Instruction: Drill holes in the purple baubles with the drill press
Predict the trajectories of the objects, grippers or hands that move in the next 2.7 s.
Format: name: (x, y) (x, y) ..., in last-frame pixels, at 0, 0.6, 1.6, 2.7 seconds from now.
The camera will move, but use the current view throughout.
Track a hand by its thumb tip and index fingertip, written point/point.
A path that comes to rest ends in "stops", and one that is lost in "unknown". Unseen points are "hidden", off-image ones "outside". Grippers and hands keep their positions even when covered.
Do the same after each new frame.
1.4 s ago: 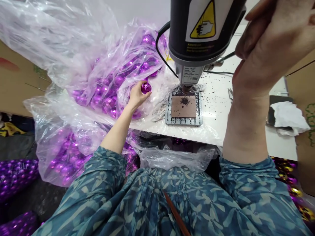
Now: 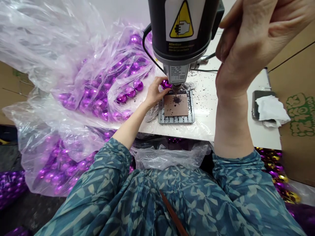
shiny purple bauble: (166, 85) (158, 93) (174, 99) (176, 103)
drill press feed lever: (211, 56) (209, 58) (210, 60) (208, 65)
left hand: (171, 89)/(167, 80) (157, 89)/(157, 91) (176, 104)/(171, 94) (180, 110)/(174, 97)

